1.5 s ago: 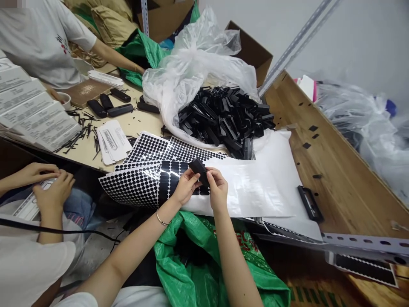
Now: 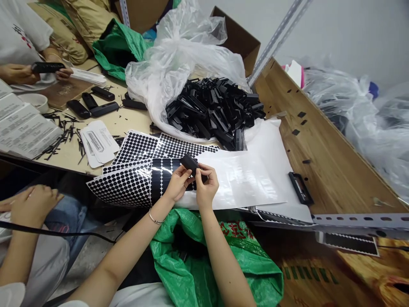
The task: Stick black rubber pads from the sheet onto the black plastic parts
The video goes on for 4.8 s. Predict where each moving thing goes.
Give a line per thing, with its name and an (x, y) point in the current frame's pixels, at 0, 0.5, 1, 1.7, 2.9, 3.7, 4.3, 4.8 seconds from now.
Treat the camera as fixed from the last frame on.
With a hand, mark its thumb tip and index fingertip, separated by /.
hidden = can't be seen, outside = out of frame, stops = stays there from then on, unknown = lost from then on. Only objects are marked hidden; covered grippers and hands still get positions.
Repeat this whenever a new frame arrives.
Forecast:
black plastic part: (192, 166) (194, 171) (190, 166) (192, 168) (199, 174) (199, 175) (201, 178) (205, 227)
black rubber pad: hidden hidden hidden (213, 168) (203, 184) (202, 184) hidden hidden
left hand: (192, 169)/(191, 166) (193, 169)/(191, 166) (188, 164)/(185, 165) (192, 166)/(189, 165) (201, 173)/(199, 171) (201, 174)/(199, 172) (201, 176)/(201, 174) (195, 166)/(196, 169)
right hand: (199, 169)/(198, 173) (202, 166)/(201, 158) (202, 169)/(202, 168) (215, 167)/(213, 168) (206, 183)/(204, 187) (204, 183)/(209, 190) (200, 187)/(201, 176) (205, 240)/(205, 217)

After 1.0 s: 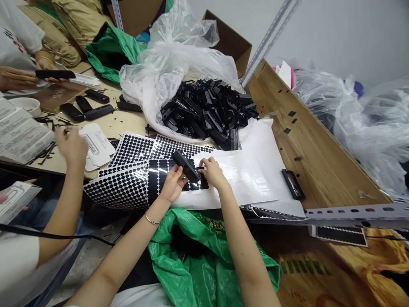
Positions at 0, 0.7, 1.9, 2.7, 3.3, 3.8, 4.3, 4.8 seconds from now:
black plastic part: (185, 166) (188, 167) (195, 174) (195, 174) (197, 177) (202, 225) hidden hidden
black rubber pad: hidden (209, 167) (199, 183) (198, 183) hidden hidden hidden hidden
left hand: (183, 164)/(181, 165) (187, 166)/(185, 165) (196, 172)/(195, 170) (196, 173)/(195, 172) (197, 175)/(196, 174) (191, 165)/(192, 169) (191, 166)/(191, 167) (188, 164)/(189, 161)
right hand: (198, 169)/(198, 168) (210, 166)/(209, 168) (201, 182)/(200, 186) (199, 182)/(205, 189) (196, 186)/(196, 176) (202, 238)/(201, 215) (200, 167)/(197, 164) (198, 147)/(196, 142)

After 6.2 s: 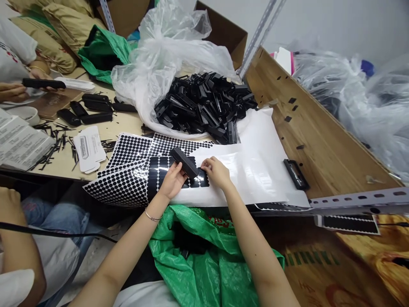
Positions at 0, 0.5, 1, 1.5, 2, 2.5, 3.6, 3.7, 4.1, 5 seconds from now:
black plastic part: (184, 163) (190, 170) (190, 170) (194, 170) (194, 168) (195, 170) stops
left hand: (183, 161)/(183, 160) (192, 167)/(187, 161) (188, 164)/(187, 161) (189, 164)/(186, 162) (190, 165)/(186, 162) (194, 168)/(185, 165) (195, 170)/(186, 167) (195, 170)/(186, 167) (195, 169)/(186, 168) (195, 168)/(186, 162)
right hand: (203, 166)/(202, 168) (209, 159)/(209, 163) (206, 163)/(205, 164) (195, 149)/(192, 150) (193, 146)/(195, 149) (198, 166)/(200, 170) (200, 168)/(201, 172) (201, 169)/(202, 172) (198, 169)/(201, 173) (207, 161)/(204, 160)

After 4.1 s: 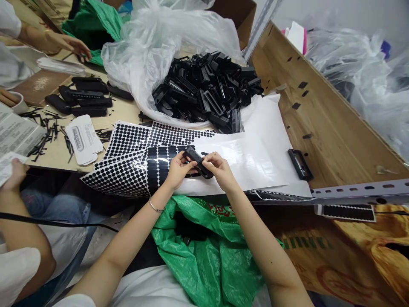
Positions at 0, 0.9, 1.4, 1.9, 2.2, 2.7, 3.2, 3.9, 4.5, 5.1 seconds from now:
black plastic part: (199, 162) (200, 160) (202, 165) (202, 166) (202, 167) (202, 168) (203, 172) (205, 173) (227, 191) hidden
black rubber pad: hidden hidden (213, 146) (202, 156) (202, 156) (202, 158) hidden hidden hidden hidden
left hand: (198, 161)/(188, 159) (198, 159)/(188, 153) (202, 163)/(189, 153) (203, 165)/(191, 154) (204, 165)/(192, 154) (204, 165)/(192, 154) (205, 168)/(193, 159) (204, 171)/(197, 159) (204, 166)/(199, 156) (195, 154)/(193, 152)
right hand: (201, 160)/(204, 164) (210, 152)/(207, 151) (210, 148)/(210, 152) (204, 156)/(205, 161) (204, 157)/(205, 161) (202, 156)/(204, 161) (201, 155)/(203, 154) (206, 162)/(203, 156) (228, 181)/(232, 173) (219, 143)/(214, 138)

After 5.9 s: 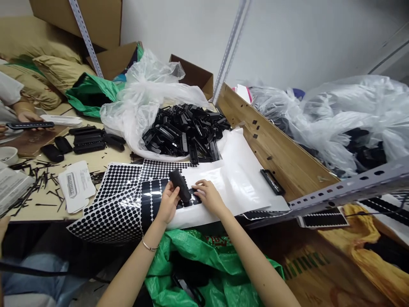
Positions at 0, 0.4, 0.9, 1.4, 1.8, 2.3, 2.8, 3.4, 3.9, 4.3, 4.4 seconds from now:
left hand: (180, 185)/(177, 181) (184, 189)/(181, 185) (186, 189)/(182, 186) (186, 189)/(182, 186) (185, 190)/(182, 186) (185, 189)/(182, 186) (186, 191)/(183, 187) (182, 189)/(179, 186) stops
right hand: (193, 192)/(190, 188) (195, 186)/(195, 188) (193, 195)/(194, 200) (193, 195)/(193, 199) (194, 195)/(194, 199) (193, 196)/(192, 198) (191, 196)/(195, 201) (185, 206)/(183, 189) (186, 207)/(188, 189) (188, 199)/(186, 192) (188, 198)/(186, 192)

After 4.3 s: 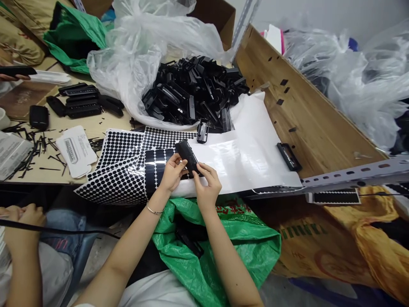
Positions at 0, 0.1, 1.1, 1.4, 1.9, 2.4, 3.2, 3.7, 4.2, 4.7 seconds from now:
black plastic part: (188, 158) (188, 158) (190, 160) (193, 162) (191, 160) (191, 160) (190, 160) (189, 160) (189, 160) (192, 165)
left hand: (188, 159)/(183, 156) (188, 159)/(183, 156) (191, 162)/(187, 158) (194, 163)/(189, 160) (192, 161)/(188, 159) (191, 160)/(187, 158) (191, 160)/(187, 158) (190, 160)/(185, 157) (191, 160)/(186, 157) (190, 164)/(191, 159)
right hand: (195, 171)/(194, 163) (195, 170)/(194, 164) (199, 170)/(198, 173) (201, 171)/(200, 174) (200, 170)/(201, 174) (198, 167)/(199, 171) (197, 166)/(197, 171) (195, 167)/(196, 172) (193, 165)/(193, 160) (197, 147)/(194, 147)

